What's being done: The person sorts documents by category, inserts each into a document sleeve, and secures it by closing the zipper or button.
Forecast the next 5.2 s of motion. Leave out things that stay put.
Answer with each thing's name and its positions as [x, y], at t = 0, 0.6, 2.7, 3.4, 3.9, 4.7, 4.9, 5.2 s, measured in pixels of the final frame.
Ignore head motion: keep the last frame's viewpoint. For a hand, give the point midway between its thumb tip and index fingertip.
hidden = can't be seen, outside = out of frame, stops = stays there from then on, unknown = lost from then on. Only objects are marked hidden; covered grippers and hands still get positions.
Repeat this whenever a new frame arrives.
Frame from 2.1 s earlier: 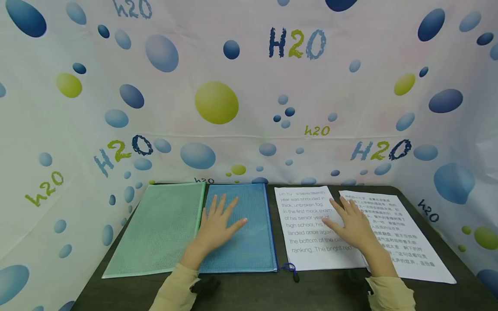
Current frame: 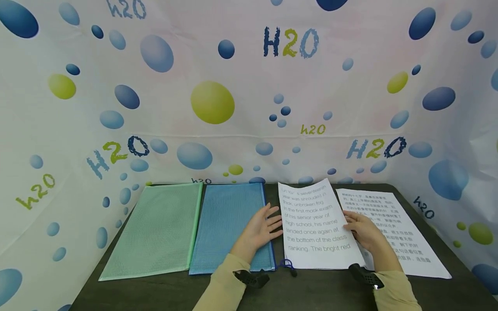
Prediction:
blue mesh zipper sleeve: [232, 226] [232, 226] [232, 227] [236, 225] [240, 226] [244, 226] stops
left hand: [273, 207] [272, 205] [266, 233] [268, 226] [269, 225] [277, 229] stops

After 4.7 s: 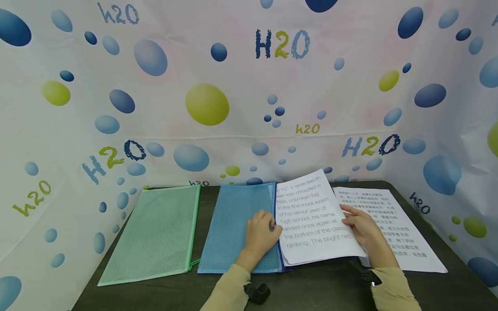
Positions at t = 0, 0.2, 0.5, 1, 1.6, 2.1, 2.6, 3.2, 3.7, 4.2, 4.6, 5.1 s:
white sheets with English text: [316, 219] [315, 219] [314, 218] [310, 217] [303, 215] [292, 217] [283, 217] [278, 217] [272, 218] [265, 220] [261, 222] [261, 223]
blue mesh zipper sleeve: [241, 226] [241, 227] [242, 226] [241, 226] [241, 226] [243, 223] [244, 223] [245, 224] [246, 224] [249, 225] [252, 224] [257, 226]
left hand: [273, 228] [274, 228] [273, 228] [272, 228] [273, 228] [273, 228] [274, 226] [275, 226] [277, 226] [280, 228] [282, 228] [286, 228]
right hand: [341, 213] [340, 213] [339, 212] [336, 210] [333, 207] [320, 209] [309, 213] [303, 215] [299, 216] [295, 217] [293, 217] [292, 221]

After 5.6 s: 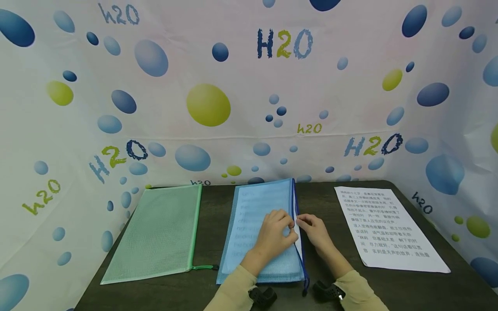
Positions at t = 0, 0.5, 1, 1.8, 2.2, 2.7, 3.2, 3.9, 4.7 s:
white sheets with English text: [262, 226] [262, 228] [250, 225] [245, 218] [243, 219] [242, 220] stops
blue mesh zipper sleeve: [261, 229] [263, 231] [250, 226] [246, 220] [244, 220] [243, 221] stops
left hand: [292, 231] [292, 230] [278, 221] [272, 213] [270, 214] [270, 216] [276, 218] [275, 248] [277, 256]
right hand: [296, 220] [293, 222] [290, 219] [288, 232] [287, 240] [287, 248] [293, 243] stops

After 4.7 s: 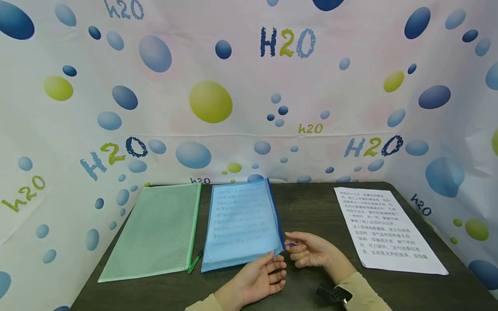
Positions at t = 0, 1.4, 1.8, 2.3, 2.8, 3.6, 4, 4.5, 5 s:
left hand: [277, 255] [277, 255] [282, 263] stops
right hand: [292, 239] [287, 240] [290, 235] [287, 217] [285, 207] [280, 190] [278, 183] [277, 177] [278, 173]

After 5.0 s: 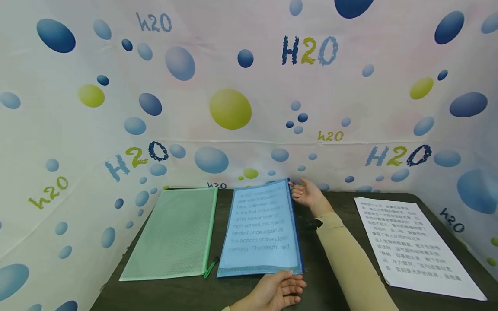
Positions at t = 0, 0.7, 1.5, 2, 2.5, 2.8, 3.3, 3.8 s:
left hand: [300, 276] [299, 276] [297, 274] [302, 280] [294, 269] [269, 249] [226, 227] [211, 229]
right hand: [295, 180] [295, 177] [296, 189] [305, 193] [326, 198] [345, 201] [378, 201] [419, 210]

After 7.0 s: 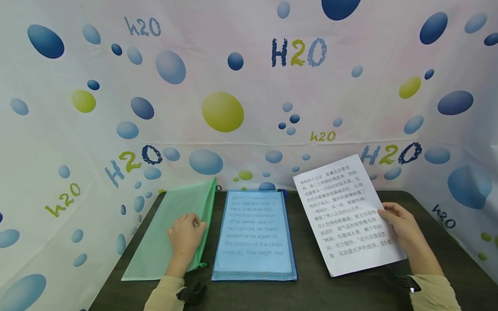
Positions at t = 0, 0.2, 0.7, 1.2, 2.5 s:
white sheets with Chinese text: [349, 215] [338, 214] [314, 213] [295, 217] [256, 225]
right hand: [378, 209] [367, 207] [343, 210] [321, 214] [279, 216]

